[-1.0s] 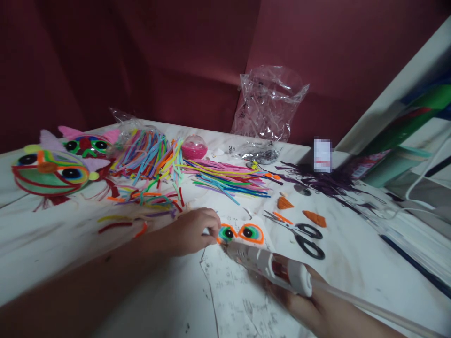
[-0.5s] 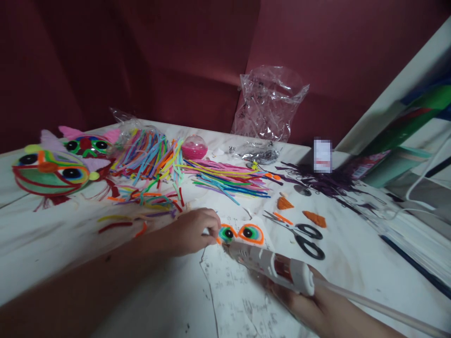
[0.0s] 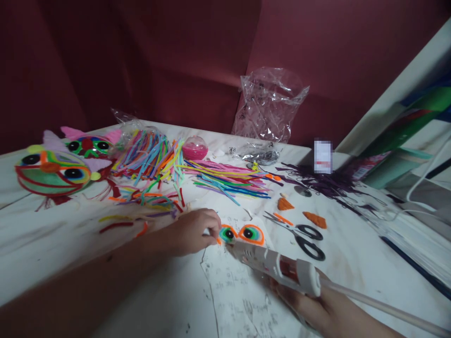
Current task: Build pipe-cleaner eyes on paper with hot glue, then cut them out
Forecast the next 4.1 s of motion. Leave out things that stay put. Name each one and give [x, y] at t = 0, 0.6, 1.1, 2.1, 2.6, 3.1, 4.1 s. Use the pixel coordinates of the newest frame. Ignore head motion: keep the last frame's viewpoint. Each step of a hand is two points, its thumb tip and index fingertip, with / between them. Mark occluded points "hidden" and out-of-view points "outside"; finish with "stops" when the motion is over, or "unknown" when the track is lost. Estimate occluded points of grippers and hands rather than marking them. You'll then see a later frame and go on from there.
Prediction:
white hot glue gun: [276, 266] [278, 266] [279, 266] [279, 267] [282, 264] [285, 263] [286, 261]
right hand: [273, 278]/[260, 261] [274, 280]/[262, 266] [272, 282]/[261, 270] [279, 282]/[266, 266] [283, 279]/[272, 267] [284, 275]/[278, 281] [289, 282]/[279, 262]

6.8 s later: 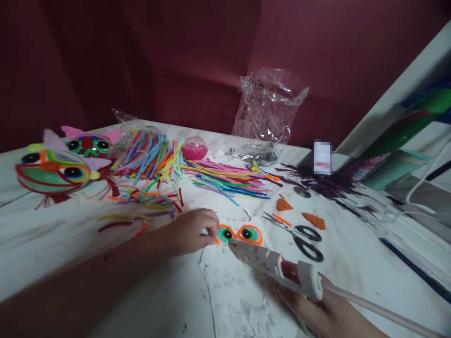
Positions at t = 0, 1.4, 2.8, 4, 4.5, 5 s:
white hot glue gun: [278, 267] [274, 268] [277, 267] [356, 225] [346, 229] [371, 263]
right hand: [278, 284]/[272, 281] [275, 285]/[265, 267] [279, 285]/[268, 275] [326, 233]/[316, 224] [363, 248]/[357, 243] [281, 214]/[283, 219]

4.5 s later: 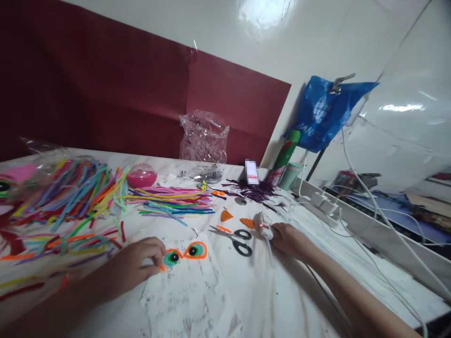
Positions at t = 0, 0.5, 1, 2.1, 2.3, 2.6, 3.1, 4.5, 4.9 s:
white hot glue gun: [264, 228] [271, 248] stops
short orange pipe cleaner piece: [223, 229] [220, 228] [171, 262] [172, 257] [170, 272] [171, 277] [171, 273] stops
left hand: [158, 265]/[156, 272] [157, 267]/[156, 273] [171, 254]/[166, 276] [141, 237]/[146, 241] [154, 258]/[163, 255] [156, 266]/[172, 262] [162, 267]/[168, 273] [167, 267]/[167, 273] [167, 267]/[170, 275]
right hand: [278, 239]/[275, 236] [224, 228]/[226, 232] [183, 259]/[176, 270] [184, 251]/[189, 262] [180, 265]/[190, 278] [180, 269]/[192, 279] [182, 265]/[192, 283] [188, 268]/[183, 277] [189, 268]/[180, 274]

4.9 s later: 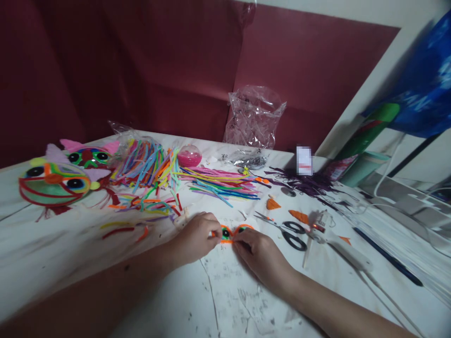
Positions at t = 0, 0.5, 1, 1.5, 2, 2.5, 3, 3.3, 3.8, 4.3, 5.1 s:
left hand: [217, 236]/[220, 243] [218, 237]/[226, 244] [218, 237]/[226, 245] [218, 237]/[226, 245] [218, 237]/[226, 244] [218, 236]/[226, 244] [218, 237]/[225, 244] [218, 236]/[226, 244] [217, 237]/[226, 243] [220, 236]/[230, 244] [218, 239]/[225, 250]

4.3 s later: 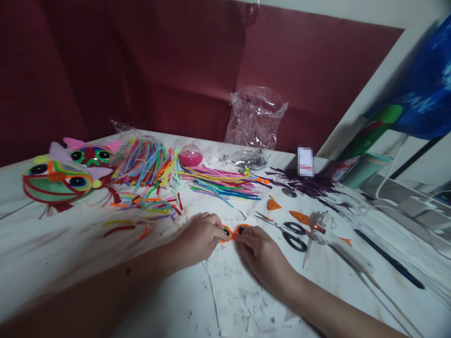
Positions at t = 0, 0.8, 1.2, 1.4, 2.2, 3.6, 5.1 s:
left hand: [221, 236]/[230, 243] [219, 238]/[225, 249] [217, 237]/[227, 248] [218, 238]/[228, 248] [216, 237]/[226, 238] [219, 233]/[217, 241] [210, 224]/[218, 218]
right hand: [240, 240]/[233, 249] [237, 243]/[229, 243] [243, 237]/[233, 239] [239, 240]/[230, 243] [237, 242]/[228, 243] [236, 241]/[230, 246] [256, 218]/[254, 218]

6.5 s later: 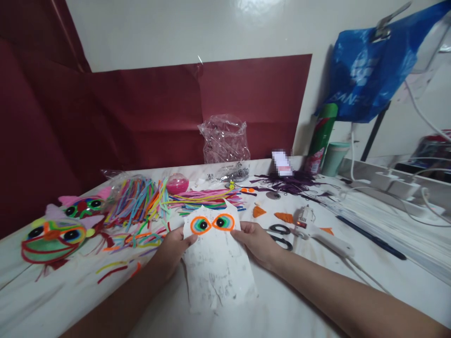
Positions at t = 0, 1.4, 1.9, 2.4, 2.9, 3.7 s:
white paper sheet with pipe-cleaner eyes: [218, 260] [220, 261] [217, 260] [215, 267] [223, 272] [218, 270]
short orange pipe cleaner piece: [202, 233] [203, 237] [199, 236] [195, 245] [196, 248] [197, 253]
left hand: [201, 235]/[203, 226] [202, 241]/[203, 232] [201, 236]/[201, 228] [202, 235]/[199, 221] [212, 246]/[216, 247] unknown
right hand: [228, 234]/[226, 235] [227, 234]/[226, 234] [230, 240]/[229, 238] [224, 243]/[224, 247] [221, 249]/[227, 259] [225, 241]/[226, 247]

